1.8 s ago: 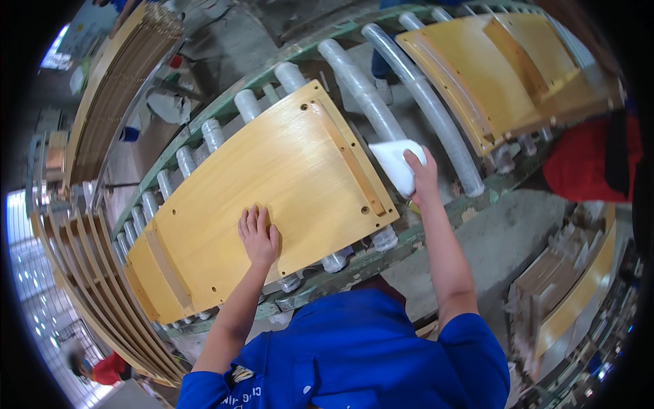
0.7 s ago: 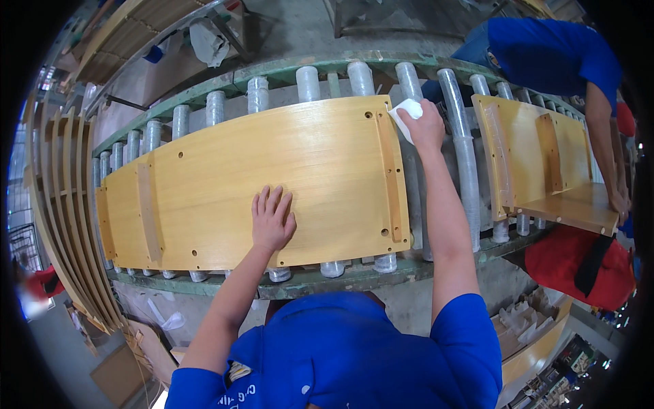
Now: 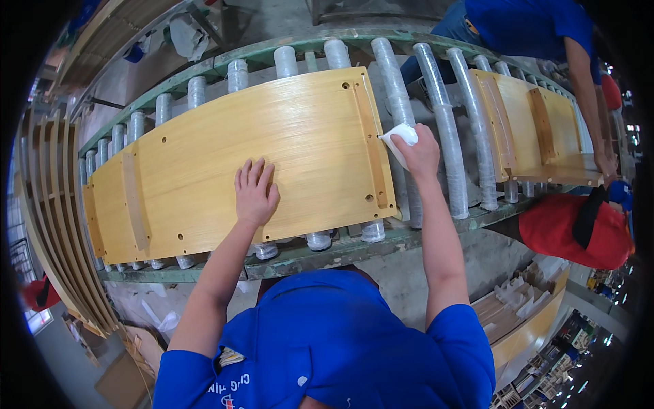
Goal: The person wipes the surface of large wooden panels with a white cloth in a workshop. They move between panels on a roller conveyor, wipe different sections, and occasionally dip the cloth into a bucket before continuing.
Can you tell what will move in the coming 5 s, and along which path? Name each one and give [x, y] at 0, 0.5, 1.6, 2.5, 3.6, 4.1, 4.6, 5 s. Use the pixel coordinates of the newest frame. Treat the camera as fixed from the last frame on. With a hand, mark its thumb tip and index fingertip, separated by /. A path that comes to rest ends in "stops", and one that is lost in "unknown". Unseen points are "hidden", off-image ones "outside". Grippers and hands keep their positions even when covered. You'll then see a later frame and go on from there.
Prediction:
white cone-shaped glue bag: [401, 141] [404, 161] [400, 239] [187, 166] [187, 231] [204, 218] [185, 135] [184, 136]
left hand: [273, 186]/[271, 165] [273, 185]/[271, 165] [176, 203]/[162, 193] [165, 217]/[156, 201] [169, 215]/[161, 199] [169, 216]/[162, 200] stops
right hand: [396, 138]/[411, 135] [399, 159]/[415, 156] [421, 224]/[396, 219] [185, 155]/[198, 149] [183, 232]/[193, 233] [203, 213]/[215, 208] [176, 134]/[193, 125] [176, 134]/[192, 127]

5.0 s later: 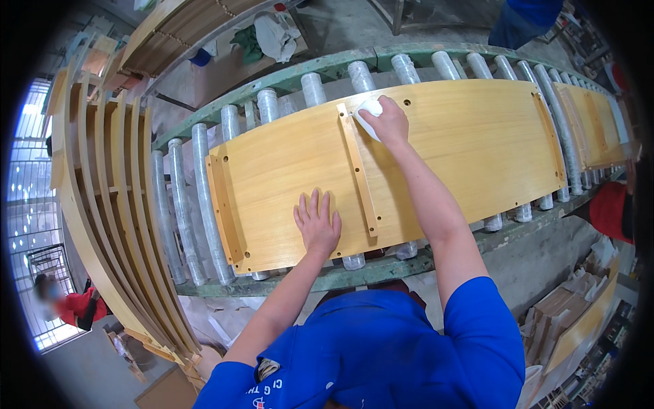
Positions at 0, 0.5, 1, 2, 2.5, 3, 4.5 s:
white cone-shaped glue bag: [369, 116] [388, 160] [400, 220] [377, 240] [217, 237] [214, 223] [205, 148]
right hand: [361, 112]/[377, 108] [381, 159]/[397, 153] [395, 219]/[412, 212] [392, 223]/[361, 214] [210, 242]/[213, 222] [210, 230]/[208, 215] [200, 152]/[197, 141]

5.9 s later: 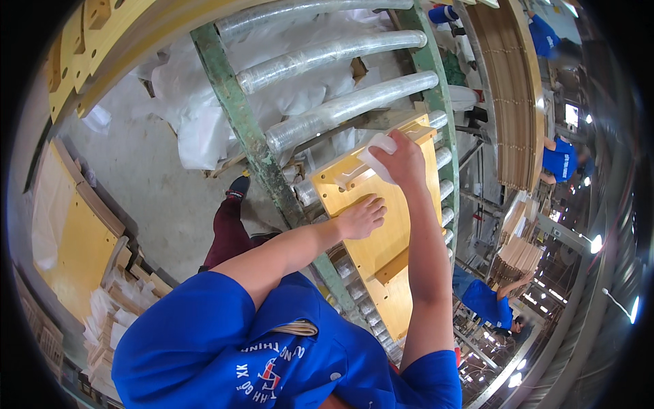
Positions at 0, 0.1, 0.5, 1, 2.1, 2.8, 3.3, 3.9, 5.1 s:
white cone-shaped glue bag: [379, 154] [369, 160] [344, 170] [393, 154] [398, 178] [334, 200] [338, 211] [344, 236] [361, 288]
left hand: [374, 228]/[383, 215] [375, 227]/[382, 216] [370, 228]/[377, 219] [374, 227]/[383, 216] [368, 230]/[377, 223] [199, 220]/[196, 217] [200, 211]/[198, 209] [199, 207]/[196, 203] [224, 214]/[220, 205]
right hand: [374, 150]/[389, 140] [363, 156]/[379, 145] [338, 169]/[352, 154] [388, 150]/[402, 135] [416, 170]/[405, 164] [337, 194]/[345, 196] [341, 207]/[349, 209] [348, 234]/[353, 237] [367, 287]/[368, 291]

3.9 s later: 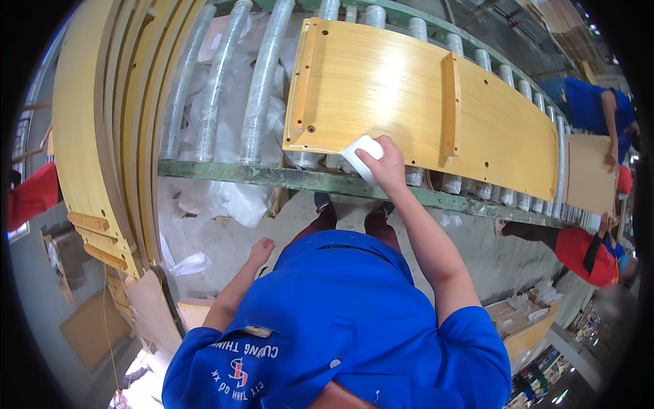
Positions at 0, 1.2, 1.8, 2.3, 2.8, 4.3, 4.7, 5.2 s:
white cone-shaped glue bag: [362, 156] [443, 180] [490, 196] [497, 197] [523, 203] [548, 212] [548, 210] [539, 225]
left hand: [276, 241]/[275, 240] [290, 228]/[286, 226] [320, 223]/[315, 220] [334, 223]/[327, 222] [364, 229]/[356, 226] unknown
right hand: [359, 152]/[372, 148] [446, 175]/[454, 177] [495, 190]/[497, 197] [501, 191]/[503, 197] [528, 199]/[529, 205] [553, 209]/[552, 214] [554, 208]/[553, 214] [542, 229]/[545, 220]

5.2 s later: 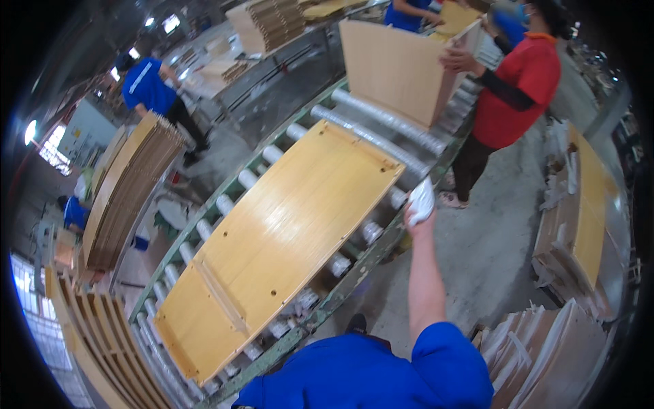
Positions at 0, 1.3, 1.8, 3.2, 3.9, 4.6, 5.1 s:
white cone-shaped glue bag: [421, 200] [410, 397] [476, 381] [472, 393] [465, 390] [471, 392] [458, 386]
right hand: [430, 196]/[418, 188] [426, 382]/[407, 386] [486, 371]/[470, 375] [485, 378]/[465, 384] [474, 376]/[451, 382] [482, 378]/[460, 384] [471, 372]/[451, 376]

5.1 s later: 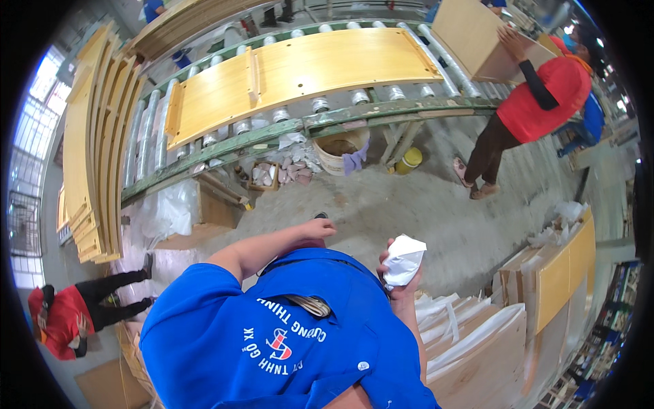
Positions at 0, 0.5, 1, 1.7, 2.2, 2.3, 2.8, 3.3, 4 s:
white cone-shaped glue bag: [403, 260] [343, 204] [251, 183] [259, 178] [321, 177] [330, 184] [341, 192] [305, 189] [283, 192]
left hand: [337, 235]/[337, 230] [357, 217]/[346, 192] [263, 190]/[266, 183] [264, 194]/[266, 182] [321, 191]/[321, 177] [330, 198]/[327, 187] [339, 203]/[338, 193] [305, 196]/[305, 190] [283, 195]/[281, 192]
right hand: [422, 251]/[403, 238] [370, 196]/[348, 191] [272, 179]/[269, 176] [273, 183]/[271, 183] [334, 182]/[329, 182] [341, 187]/[336, 187] [339, 197]/[341, 196] [310, 194]/[309, 192] [287, 192]/[287, 189]

